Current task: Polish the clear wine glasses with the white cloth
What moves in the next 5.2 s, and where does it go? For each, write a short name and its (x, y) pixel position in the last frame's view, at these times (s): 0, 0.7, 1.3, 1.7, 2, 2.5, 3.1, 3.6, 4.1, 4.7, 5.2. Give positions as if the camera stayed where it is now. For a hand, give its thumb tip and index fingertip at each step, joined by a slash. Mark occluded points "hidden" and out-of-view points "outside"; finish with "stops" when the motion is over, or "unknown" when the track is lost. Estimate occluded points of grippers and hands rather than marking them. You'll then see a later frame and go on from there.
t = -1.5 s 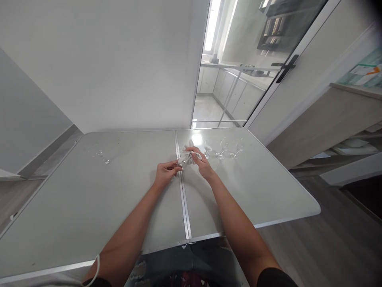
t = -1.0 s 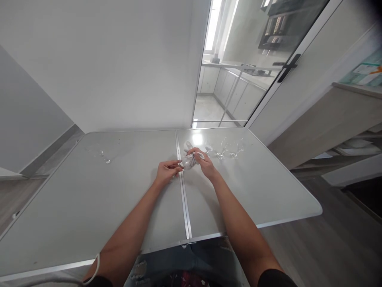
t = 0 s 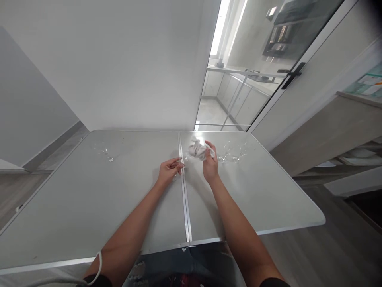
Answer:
white cloth: (195, 163) (193, 166) (187, 157) (189, 157) (181, 165) (182, 166) (183, 165) (179, 169) (177, 172) (178, 175) (179, 175)
clear wine glass: (186, 161) (187, 167) (182, 164) (186, 162) (179, 158) (175, 157) (171, 158) (173, 158) stops
left hand: (183, 165)/(183, 159) (188, 172)/(186, 166) (184, 169)/(180, 164) (187, 169)/(180, 159) (183, 166)/(180, 157) (178, 162)/(171, 154) (174, 157)/(171, 151) (174, 160)/(174, 151) (171, 158)/(171, 151) (172, 158)/(173, 151) (174, 159)/(174, 152)

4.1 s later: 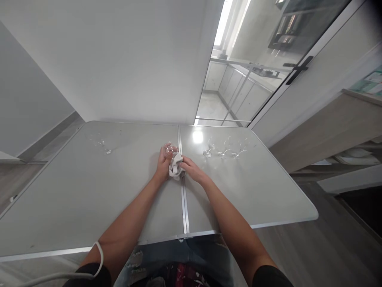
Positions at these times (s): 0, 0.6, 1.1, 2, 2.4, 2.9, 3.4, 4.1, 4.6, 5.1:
white cloth: (176, 166) (177, 169) (178, 170) (181, 164) (182, 157) stops
left hand: (170, 152)/(171, 145) (171, 152)/(173, 145) (173, 153)/(174, 145) (173, 154)/(172, 146) (176, 155)/(164, 144) (177, 154)/(168, 151) stops
right hand: (178, 164)/(174, 164) (177, 163)/(177, 165) (176, 163)/(177, 165) (186, 152)/(184, 155) (187, 149)/(184, 150) (184, 153)/(183, 154) (180, 157)/(179, 158) (181, 157)/(181, 158) (182, 157)/(181, 156) (183, 156)/(182, 155)

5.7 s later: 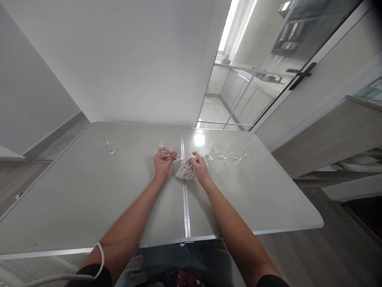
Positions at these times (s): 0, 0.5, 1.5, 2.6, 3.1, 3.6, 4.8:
white cloth: (185, 170) (185, 171) (224, 183) (211, 208) (185, 187) (156, 165) (187, 158)
clear wine glass: (168, 154) (175, 159) (227, 161) (222, 162) stops
clear wine glass: (106, 143) (106, 143) (106, 143) (106, 143) (120, 148) (137, 154) (178, 161)
left hand: (176, 154)/(168, 150) (182, 160)/(178, 153) (179, 155)/(179, 154) (173, 153)/(177, 157) (166, 151)/(171, 158) unknown
right hand: (189, 159)/(189, 164) (181, 165)/(180, 163) (222, 169)/(221, 172) (202, 181)/(200, 182) (93, 154)/(93, 140) (143, 143)/(149, 147) (190, 163)/(187, 158)

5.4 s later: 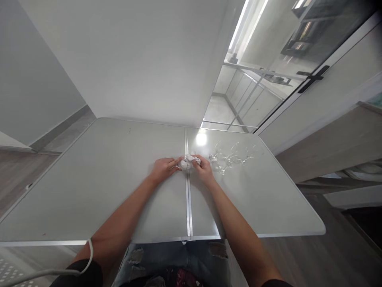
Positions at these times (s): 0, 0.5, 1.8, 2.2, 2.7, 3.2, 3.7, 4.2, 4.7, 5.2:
white cloth: (189, 162) (190, 162) (194, 163) (194, 161) (190, 168) (208, 152) (192, 169) (188, 164) (196, 159) (186, 164)
clear wine glass: (184, 165) (184, 164) (190, 164) (189, 162) (185, 169) (187, 161) (186, 170) (182, 157) (190, 162) (184, 164)
left hand: (180, 167)/(182, 158) (179, 165)/(181, 157) (182, 166)/(186, 159) (184, 169)/(183, 157) (181, 172)/(181, 173) (182, 166)/(181, 158) (186, 175)/(180, 172) (179, 161)/(175, 164) (188, 172)/(183, 170) (185, 168)/(181, 170)
right hand: (193, 160)/(189, 159) (191, 165)/(192, 159) (198, 157)/(199, 153) (201, 155)/(198, 152) (195, 168)/(192, 162) (209, 159)/(207, 151) (194, 169)/(190, 170) (189, 167)/(184, 159) (201, 156)/(192, 153) (187, 171)/(182, 164)

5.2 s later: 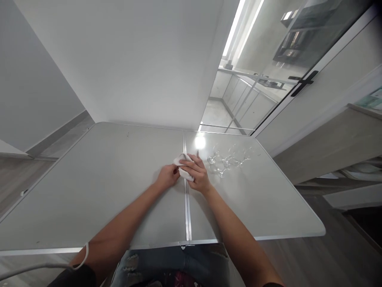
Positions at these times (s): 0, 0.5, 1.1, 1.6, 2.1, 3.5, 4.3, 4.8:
white cloth: (184, 167) (191, 158) (175, 161) (182, 165) (180, 168) (183, 168) (182, 170) (199, 165)
clear wine glass: (183, 167) (188, 162) (174, 161) (172, 158) (173, 159) (175, 159) (175, 160) (172, 156)
left hand: (183, 171)/(180, 173) (186, 170)/(182, 169) (176, 160)/(177, 155) (168, 155)/(169, 148) (168, 156)/(173, 149) (171, 159)/(176, 152) (170, 158)/(175, 152) (168, 156)/(168, 148)
right hand: (185, 173)/(180, 167) (196, 156)/(190, 155) (177, 170)/(170, 161) (182, 166)/(181, 160) (178, 168)/(179, 167) (181, 171)/(181, 169) (179, 170)/(178, 170) (196, 165)/(194, 160)

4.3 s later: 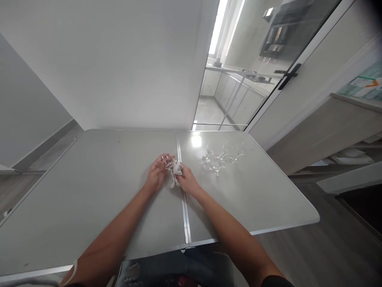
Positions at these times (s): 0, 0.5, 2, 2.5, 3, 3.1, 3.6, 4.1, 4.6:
white cloth: (177, 172) (193, 166) (186, 168) (183, 174) (187, 173) (197, 173) (247, 170) (241, 170) (194, 184)
clear wine glass: (169, 163) (166, 159) (162, 156) (169, 161) (182, 166) (197, 165) (242, 162) (237, 161) (236, 162)
left hand: (163, 162)/(168, 155) (161, 160)/(161, 151) (159, 160)/(154, 150) (167, 167)/(163, 153) (161, 163)/(168, 160) (163, 161)/(167, 169) (172, 165)/(163, 176) stops
right hand: (174, 172)/(174, 172) (190, 166)/(189, 161) (184, 168)/(181, 164) (177, 171)/(178, 167) (183, 171)/(181, 169) (189, 170)/(187, 167) (239, 165)/(239, 170) (234, 168)/(237, 170) (193, 184)/(192, 185)

